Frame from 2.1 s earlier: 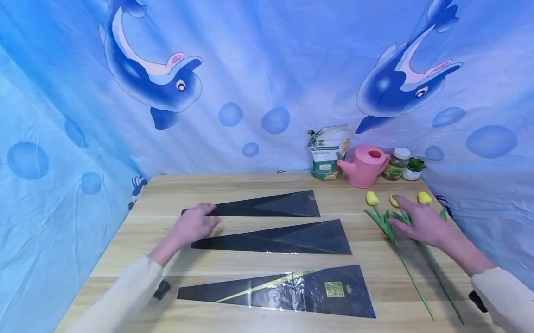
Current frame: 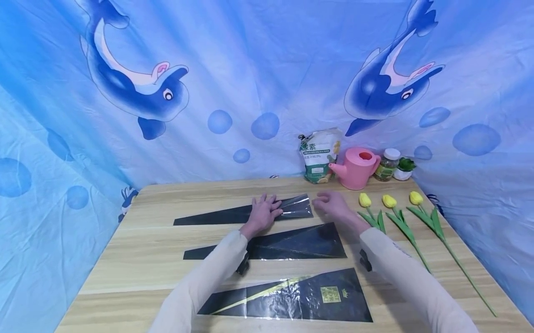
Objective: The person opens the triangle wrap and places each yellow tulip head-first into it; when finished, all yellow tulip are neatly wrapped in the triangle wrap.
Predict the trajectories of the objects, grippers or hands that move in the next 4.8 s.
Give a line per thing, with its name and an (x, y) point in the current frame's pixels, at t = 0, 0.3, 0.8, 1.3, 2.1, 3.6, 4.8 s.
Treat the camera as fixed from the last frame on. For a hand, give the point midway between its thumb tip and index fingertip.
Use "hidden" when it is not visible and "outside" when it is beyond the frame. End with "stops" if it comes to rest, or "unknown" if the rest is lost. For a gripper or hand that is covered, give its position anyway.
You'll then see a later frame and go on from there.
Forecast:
right hand: (313, 199) (309, 201) (308, 204) (308, 204) (309, 204) (316, 189) (384, 238)

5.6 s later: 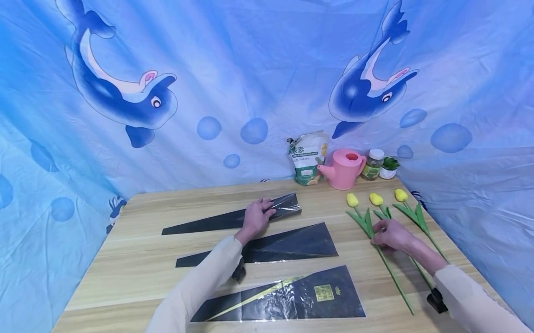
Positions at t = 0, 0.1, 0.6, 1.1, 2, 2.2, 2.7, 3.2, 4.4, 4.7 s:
yellow tulip: (373, 240) (372, 240) (371, 222) (369, 196) (356, 179) (349, 178) (339, 184) (332, 190) (321, 195) (319, 197)
right hand: (371, 238) (370, 238) (367, 218) (368, 192) (358, 174) (350, 174) (338, 180) (335, 183) (336, 188) (334, 190)

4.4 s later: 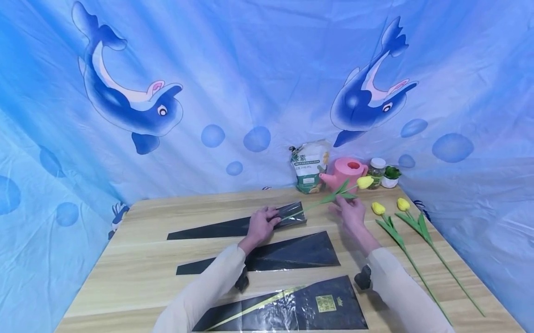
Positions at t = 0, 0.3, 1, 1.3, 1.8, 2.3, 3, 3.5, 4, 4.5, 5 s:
yellow tulip: (323, 202) (321, 204) (311, 206) (308, 207) (299, 211) (292, 213) (289, 215) (288, 217) (288, 217) (285, 218) (278, 218)
right hand: (338, 195) (335, 197) (326, 201) (323, 203) (315, 207) (310, 211) (309, 216) (313, 217) (334, 206) (324, 209) (317, 211)

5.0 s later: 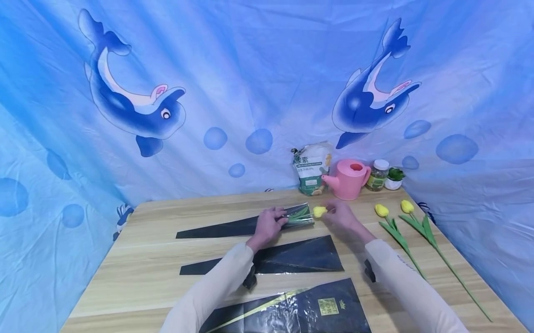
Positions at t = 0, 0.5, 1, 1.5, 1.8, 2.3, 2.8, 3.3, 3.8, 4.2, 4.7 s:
yellow tulip: (279, 220) (271, 222) (264, 222) (258, 222) stops
left hand: (283, 216) (284, 216) (283, 215) (287, 213) (287, 213) (284, 210) (286, 231) (298, 251) (306, 254) stops
right hand: (319, 213) (314, 211) (310, 213) (305, 213) (302, 210) (313, 204) (338, 211) (339, 231) (342, 239) (342, 242) (340, 243)

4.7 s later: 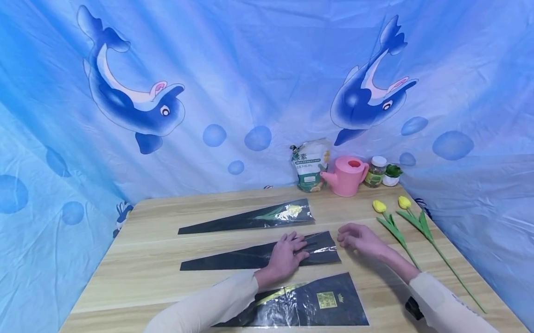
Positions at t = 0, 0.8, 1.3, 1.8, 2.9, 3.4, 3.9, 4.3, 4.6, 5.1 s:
yellow tulip: (405, 246) (405, 246) (405, 246) (405, 246) (405, 246) (405, 246) (401, 244) (399, 242) (394, 238) (388, 228)
left hand: (304, 251) (303, 250) (302, 248) (299, 244) (296, 243) (294, 242) stops

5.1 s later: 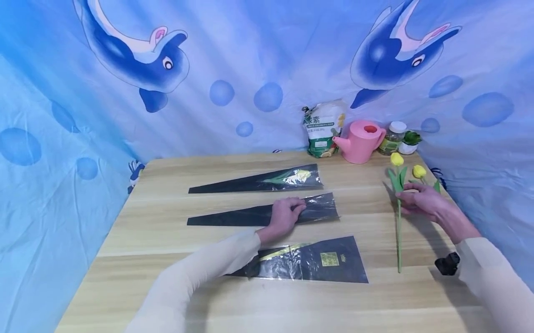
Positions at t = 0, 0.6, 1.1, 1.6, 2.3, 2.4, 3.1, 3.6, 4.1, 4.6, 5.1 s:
yellow tulip: (399, 200) (405, 185) (391, 181) (370, 189) (359, 192) (359, 192) (356, 195) (349, 196) (346, 198) (341, 200) (332, 203)
right hand: (394, 194) (406, 176) (402, 172) (379, 182) (366, 186) (365, 186) (364, 188) (363, 190) (363, 192) (366, 194) (354, 199)

